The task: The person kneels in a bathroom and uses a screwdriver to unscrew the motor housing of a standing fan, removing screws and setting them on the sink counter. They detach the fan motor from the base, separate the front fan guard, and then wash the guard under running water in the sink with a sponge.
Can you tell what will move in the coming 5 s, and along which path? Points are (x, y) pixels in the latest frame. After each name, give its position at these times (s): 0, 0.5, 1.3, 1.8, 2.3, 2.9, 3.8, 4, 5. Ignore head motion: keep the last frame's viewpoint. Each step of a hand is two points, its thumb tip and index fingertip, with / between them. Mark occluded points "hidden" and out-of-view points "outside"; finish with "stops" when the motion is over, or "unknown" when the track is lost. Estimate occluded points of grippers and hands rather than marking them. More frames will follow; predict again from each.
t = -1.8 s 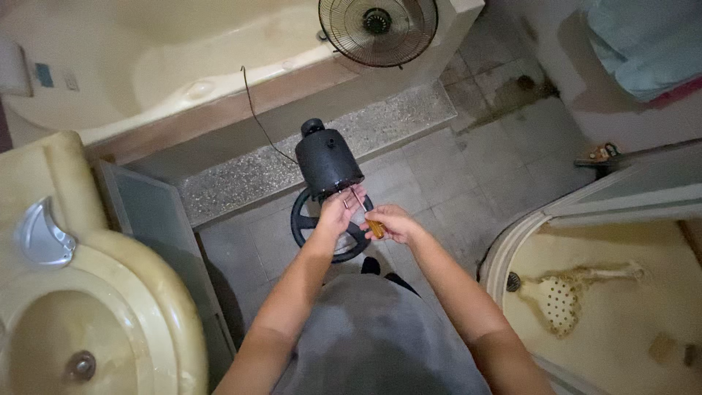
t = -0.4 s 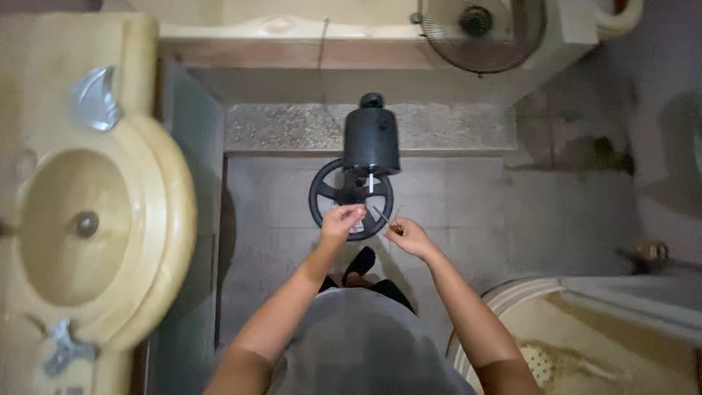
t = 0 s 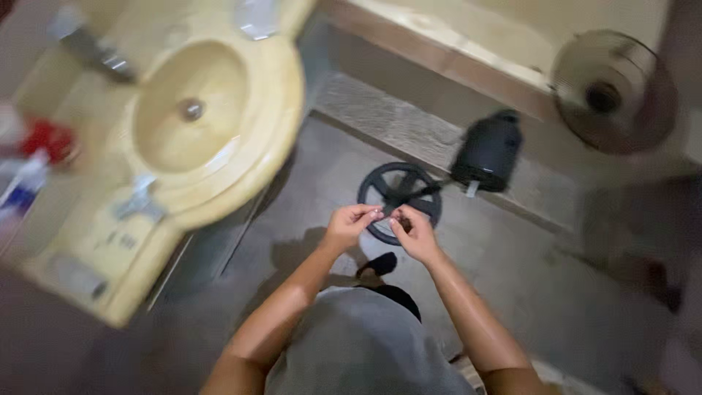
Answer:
screwdriver with amber handle: (397, 218) (233, 260) (121, 241) (126, 226) (149, 227) (160, 226) (236, 207) (282, 211) (438, 231)
small metal screw: (380, 211) (236, 256) (143, 243) (138, 235) hidden hidden hidden hidden hidden
left hand: (375, 214)/(381, 209) (236, 261)/(239, 256) (144, 247)/(148, 244) (143, 237)/(144, 235) (159, 255)/(142, 242) (147, 247)/(148, 242) (194, 219)/(190, 205) (233, 218)/(236, 204) (430, 182)/(453, 149)
right hand: (391, 221)/(392, 221) (224, 265)/(214, 264) (119, 249)/(114, 247) (123, 234)/(122, 232) (151, 231)/(149, 228) (163, 229)/(159, 229) (230, 214)/(238, 212) (275, 217)/(282, 216) (433, 237)/(439, 237)

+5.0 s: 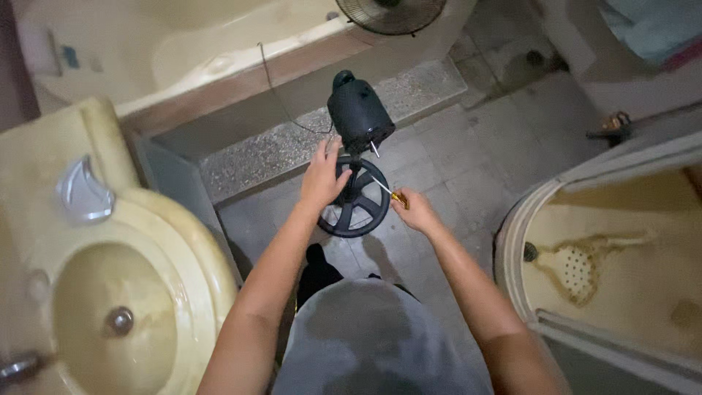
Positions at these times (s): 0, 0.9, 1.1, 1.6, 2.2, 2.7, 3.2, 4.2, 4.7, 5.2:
screwdriver with amber handle: (392, 194) (385, 179) (385, 179) (384, 178) (379, 175) (377, 172) (376, 174) (380, 170) (381, 169) (381, 176)
left hand: (348, 173)/(337, 136) (358, 154)/(366, 120) (359, 155)/(366, 120) (357, 156)/(364, 120) (355, 155)/(364, 121) (353, 152)/(360, 119) (353, 152)/(360, 118) (360, 154)/(379, 150) (362, 149)/(378, 143) (362, 147)/(377, 143)
right hand: (393, 202)/(396, 196) (382, 181)/(383, 183) (383, 180)/(385, 181) (382, 181)/(384, 182) (379, 172)/(372, 185) (376, 175)/(382, 180) (372, 174)/(377, 184) (376, 175)/(378, 176) (375, 169)/(382, 174) (377, 172)/(375, 179)

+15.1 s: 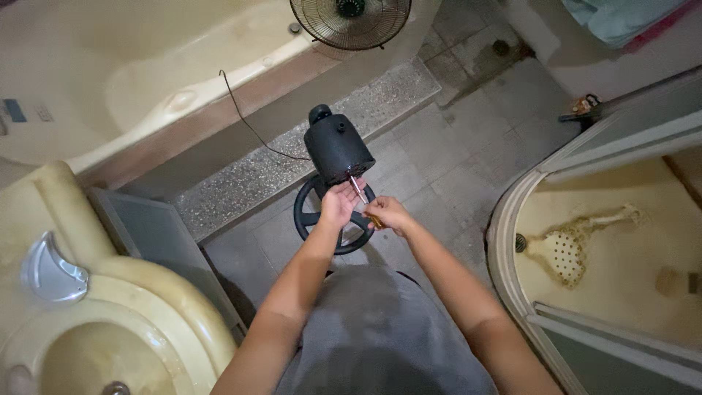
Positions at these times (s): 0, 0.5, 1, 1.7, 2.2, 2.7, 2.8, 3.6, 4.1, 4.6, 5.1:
screwdriver with amber handle: (366, 206) (367, 202) (371, 212) (378, 235) (321, 296) outside outside outside outside outside outside
small metal screw: hidden (353, 181) (356, 198) (351, 244) (310, 298) outside outside outside outside hidden hidden
left hand: (345, 178)/(358, 173) (352, 173)/(357, 172) (354, 186)/(360, 185) (346, 246)/(353, 244) (310, 303)/(315, 297) outside outside outside outside outside outside
right hand: (362, 205)/(365, 210) (359, 206)/(370, 205) (363, 217)/(376, 212) (377, 242)/(380, 244) (313, 305)/(306, 303) outside outside outside outside outside outside

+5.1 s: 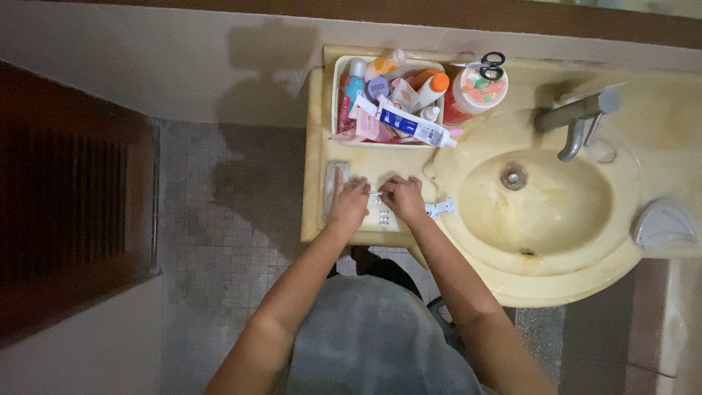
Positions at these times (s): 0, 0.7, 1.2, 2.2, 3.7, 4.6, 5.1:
screwdriver with amber handle: (385, 194) (397, 205) (438, 273) outside outside outside outside
left hand: (363, 213)/(365, 186) (362, 208)/(364, 182) (383, 205)/(388, 188) outside outside outside outside
right hand: (383, 199)/(381, 192) (398, 210)/(399, 205) (431, 281)/(437, 277) outside outside outside outside

